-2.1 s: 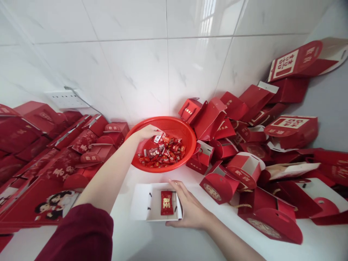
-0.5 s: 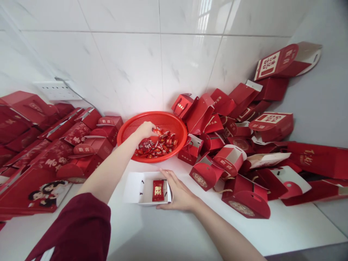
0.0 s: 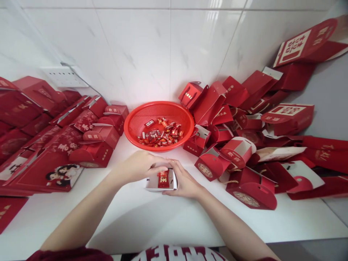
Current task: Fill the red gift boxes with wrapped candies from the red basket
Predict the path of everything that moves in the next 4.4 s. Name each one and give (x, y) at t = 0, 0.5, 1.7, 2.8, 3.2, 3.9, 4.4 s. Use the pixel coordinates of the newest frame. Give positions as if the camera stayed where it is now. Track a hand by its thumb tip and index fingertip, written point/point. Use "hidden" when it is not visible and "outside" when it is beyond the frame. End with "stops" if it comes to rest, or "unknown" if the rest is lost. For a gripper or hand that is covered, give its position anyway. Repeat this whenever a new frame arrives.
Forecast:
red gift box with dark red cord handles: (162, 180) (160, 179) (145, 177) (147, 187) (150, 181) (154, 184) (152, 186)
small red wrapped candy: (159, 145) (155, 182) (155, 183) (155, 183) (155, 183) (155, 183) hidden
red and white wrapped candy: hidden hidden hidden (161, 138) (168, 163) (159, 173) hidden
left hand: (166, 168)/(170, 167) (159, 183)/(164, 170) (151, 194)/(149, 157) (153, 196)/(145, 161) (156, 195)/(147, 158) (153, 200)/(142, 171) (150, 182)/(153, 175)
right hand: (164, 197)/(166, 159) (164, 197)/(168, 156) (167, 140)/(169, 137) (157, 137)/(160, 140) (171, 171)/(161, 168) (171, 206)/(181, 162) (161, 175)/(168, 157)

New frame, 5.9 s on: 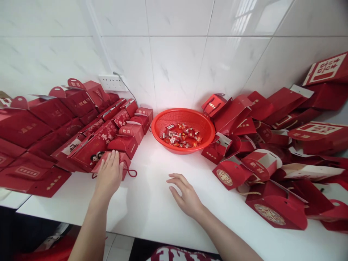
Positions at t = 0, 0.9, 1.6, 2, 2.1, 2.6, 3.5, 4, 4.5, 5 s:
red gift box with dark red cord handles: (113, 165) (114, 158) stops
red gift box with round gold emblem: (276, 207) (276, 207) (276, 207) (271, 212) (263, 218) (192, 194) (184, 181) (183, 179) (182, 178) (184, 180)
left hand: (122, 163)/(117, 152) (121, 157)/(119, 147) (137, 150)/(131, 137) (183, 188)/(190, 176) (186, 198)/(195, 188) (186, 186)/(191, 175) (178, 166)/(180, 167) (174, 164)/(180, 164) (180, 196)/(182, 157) (181, 191)/(181, 156)
right hand: (173, 188)/(167, 184) (171, 190)/(165, 188) (302, 198)/(300, 190) (286, 215)/(282, 211) (281, 223)/(275, 220) (201, 188)/(194, 173) (186, 165)/(183, 168) (181, 197)/(177, 175) (180, 191)/(181, 180) (202, 182)/(201, 178)

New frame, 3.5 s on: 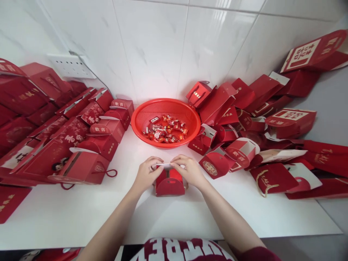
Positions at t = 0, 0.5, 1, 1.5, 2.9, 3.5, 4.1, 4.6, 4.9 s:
red gift box with round gold emblem: (170, 181) (169, 179) (167, 178) (170, 181) (172, 178) (169, 177) (171, 176) (163, 167) (162, 168)
left hand: (163, 166)/(165, 167) (158, 164)/(165, 164) (166, 200)/(166, 156) (167, 195)/(166, 155) (170, 189)/(170, 178) (151, 171)/(153, 159) (173, 196)/(163, 153) (163, 179)/(155, 148) (161, 179)/(155, 148)
right hand: (172, 164)/(168, 167) (166, 202)/(162, 178) (166, 194)/(166, 182) (188, 181)/(187, 177) (172, 192)/(176, 160) (171, 193)/(176, 160) (171, 195)/(182, 156) (174, 135)/(170, 135) (148, 140)/(149, 139)

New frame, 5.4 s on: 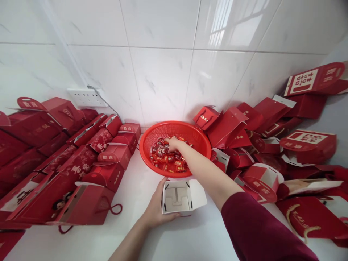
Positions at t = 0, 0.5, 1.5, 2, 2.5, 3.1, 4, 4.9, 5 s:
red candy with white square print: hidden hidden (179, 161) (179, 208) stops
orange-red candy with gold lettering: hidden hidden hidden hidden hidden hidden hidden (178, 174) (191, 218)
right hand: (167, 149)/(167, 145) (166, 152)/(167, 151) (180, 165)/(177, 166) (162, 164)/(157, 163) (161, 156)/(160, 153) (166, 154)/(167, 148) (168, 155)/(165, 155) (185, 179)/(178, 178) (188, 185)/(182, 184)

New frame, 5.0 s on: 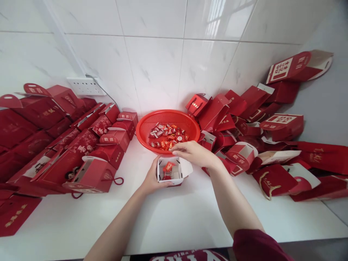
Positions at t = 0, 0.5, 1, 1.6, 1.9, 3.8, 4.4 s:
red gift box with round gold emblem: (170, 172) (172, 186) (175, 178) stops
left hand: (173, 183)/(163, 155) (174, 202)/(161, 165) (162, 182)/(163, 159) (165, 133)/(164, 131) (163, 136)/(163, 134) (173, 144)/(178, 144) (175, 151)/(175, 146)
right hand: (174, 153)/(170, 154) (185, 205)/(183, 163) (182, 193)/(184, 162) (184, 196)/(183, 162) stops

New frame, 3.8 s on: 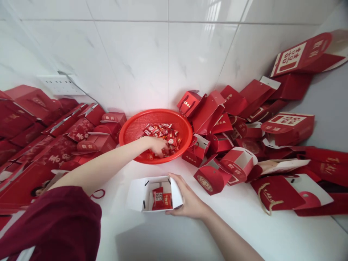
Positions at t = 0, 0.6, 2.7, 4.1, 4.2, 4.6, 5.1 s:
red candy with white rectangular label: hidden hidden hidden hidden hidden (155, 127) (161, 146)
left hand: (161, 151)/(167, 151) (163, 158)/(164, 152) (167, 143)/(170, 134) (158, 129)/(156, 127) unknown

